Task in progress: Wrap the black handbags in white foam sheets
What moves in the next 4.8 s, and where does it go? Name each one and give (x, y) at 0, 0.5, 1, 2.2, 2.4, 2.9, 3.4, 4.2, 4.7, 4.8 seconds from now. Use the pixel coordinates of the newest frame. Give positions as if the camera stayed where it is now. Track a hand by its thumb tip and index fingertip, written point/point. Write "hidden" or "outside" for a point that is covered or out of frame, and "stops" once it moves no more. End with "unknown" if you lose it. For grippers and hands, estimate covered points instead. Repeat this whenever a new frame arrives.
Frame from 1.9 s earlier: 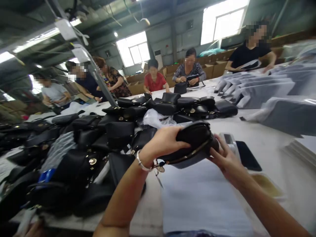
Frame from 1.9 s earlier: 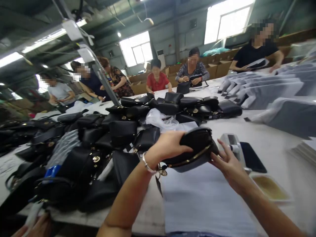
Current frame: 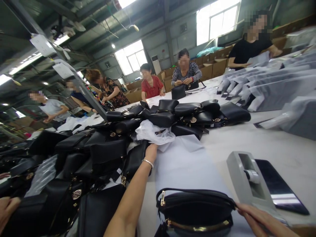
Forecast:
black handbag with gold zipper: hidden (192, 234) (192, 234) (191, 231) (189, 235) (188, 229) (179, 226) (185, 219) (180, 226) (180, 226)
small white foam sheet: hidden (169, 184) outside outside outside outside outside outside outside outside
left hand: (161, 148)/(159, 144) (147, 188)/(161, 180) outside/(166, 232) outside outside/(151, 227) outside outside/(150, 228) outside outside/(148, 236) outside

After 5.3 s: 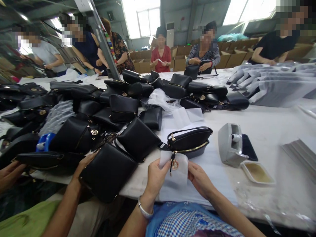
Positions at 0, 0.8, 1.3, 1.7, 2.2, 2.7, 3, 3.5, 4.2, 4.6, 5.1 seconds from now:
small white foam sheet: (174, 168) (169, 163) (172, 163) (171, 168) (172, 169) (172, 167) (171, 167) (171, 168) (170, 169) (170, 169) (173, 172)
strip of clear tape: hidden hidden hidden hidden hidden hidden (244, 157) (243, 162) (177, 163) (176, 163) (178, 165)
left hand: (172, 161)/(171, 162) (168, 164)/(171, 161) (167, 170)/(171, 156) (172, 172)/(170, 157) (175, 168)/(174, 167) (176, 168)/(174, 167) (175, 168)/(173, 166) (175, 168)/(173, 166) (173, 168)/(173, 167) (172, 168)/(173, 168) (176, 170)/(175, 169)
right hand: (188, 161)/(177, 164) (172, 161)/(173, 165) (172, 159)/(174, 170) (174, 162)/(176, 173) (198, 157)/(196, 161) unknown

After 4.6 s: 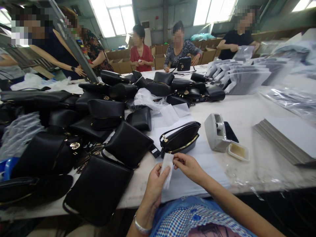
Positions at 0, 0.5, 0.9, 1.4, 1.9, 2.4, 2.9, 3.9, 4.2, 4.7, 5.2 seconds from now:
small white foam sheet: (169, 114) (169, 114) (169, 114) (169, 114) (169, 114) (169, 114) (169, 114) (169, 114) (169, 114) (169, 114) (165, 108)
strip of clear tape: hidden hidden hidden hidden hidden (228, 143) (182, 180) (173, 178) (172, 176) hidden hidden
left hand: (169, 167)/(170, 166) (173, 167)/(172, 167) (173, 167)/(171, 167) (173, 181)/(174, 178) (172, 180)/(171, 177) (172, 179)/(170, 177) (173, 180)/(172, 177) (173, 179)/(165, 170) (172, 179)/(163, 168) (148, 149)/(148, 146) (169, 117)/(168, 112)
right hand: (173, 161)/(170, 161) (173, 159)/(169, 163) (173, 179)/(174, 180) (173, 185)/(175, 188) (227, 134)/(225, 136) (227, 145)/(225, 147) (184, 178)/(183, 183) (174, 176)/(167, 175) (172, 172)/(167, 166) (208, 122)/(204, 122) (184, 120)/(182, 122)

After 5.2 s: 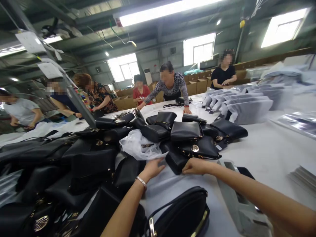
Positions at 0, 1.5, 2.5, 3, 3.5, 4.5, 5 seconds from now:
black handbag with gold zipper: (180, 216) (180, 216) (180, 216) (180, 216) (187, 226) (186, 211) (184, 208)
left hand: (165, 167)/(165, 158) (156, 142)/(161, 138) (174, 161)/(175, 153) (163, 142)/(161, 134) outside/(145, 221) outside/(151, 221) (185, 230)/(179, 200)
right hand: (184, 174)/(183, 176) (175, 157)/(171, 154) (180, 155)/(176, 148) (199, 139)/(195, 132) (205, 196)/(199, 194) (201, 194)/(201, 179) outside/(258, 215)

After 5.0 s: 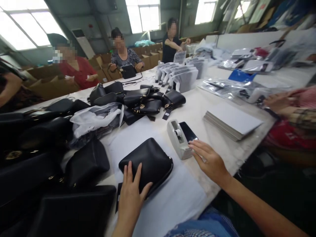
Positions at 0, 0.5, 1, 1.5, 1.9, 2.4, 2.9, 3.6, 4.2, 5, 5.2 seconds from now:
large white foam sheet: (156, 188) (156, 188) (156, 188) (156, 188) (126, 143) (126, 142) (125, 141) (131, 134) (127, 136) (143, 158) (144, 159)
left hand: (148, 179)/(141, 163) (148, 180)/(140, 164) (145, 184)/(141, 164) (150, 183)/(143, 164) (150, 180)/(143, 164) (141, 178)/(143, 164) (142, 179)/(142, 163) (128, 128)/(128, 125) (117, 136)/(119, 129) (140, 190)/(143, 185) (150, 182)/(149, 170)
right hand: (192, 153)/(186, 145) (201, 156)/(199, 150) (142, 135)/(140, 130) (138, 129)/(137, 129) (138, 128)/(138, 129) (139, 128)/(139, 125) (138, 123)/(138, 124) (137, 121)/(135, 122) (141, 123)/(140, 124) (168, 158)/(163, 162) (170, 160)/(163, 164)

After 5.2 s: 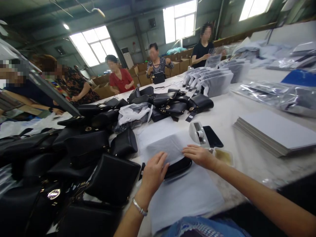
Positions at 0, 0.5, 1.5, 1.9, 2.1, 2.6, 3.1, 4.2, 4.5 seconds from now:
large white foam sheet: (165, 146) (169, 158) (169, 157) (165, 153) stops
left hand: (168, 165)/(168, 156) (169, 170)/(171, 160) (174, 180)/(172, 169) (164, 168)/(168, 167) (162, 166)/(167, 166) (163, 159)/(163, 155) (170, 163)/(173, 156) (172, 165)/(174, 157) (172, 165)/(174, 157)
right hand: (187, 154)/(181, 156) (200, 202)/(193, 191) (187, 164)/(187, 166) (183, 164)/(178, 162) (184, 157)/(178, 157) (176, 151)/(178, 151) (176, 149)/(175, 145) (204, 142)/(204, 145) (210, 149)/(208, 150)

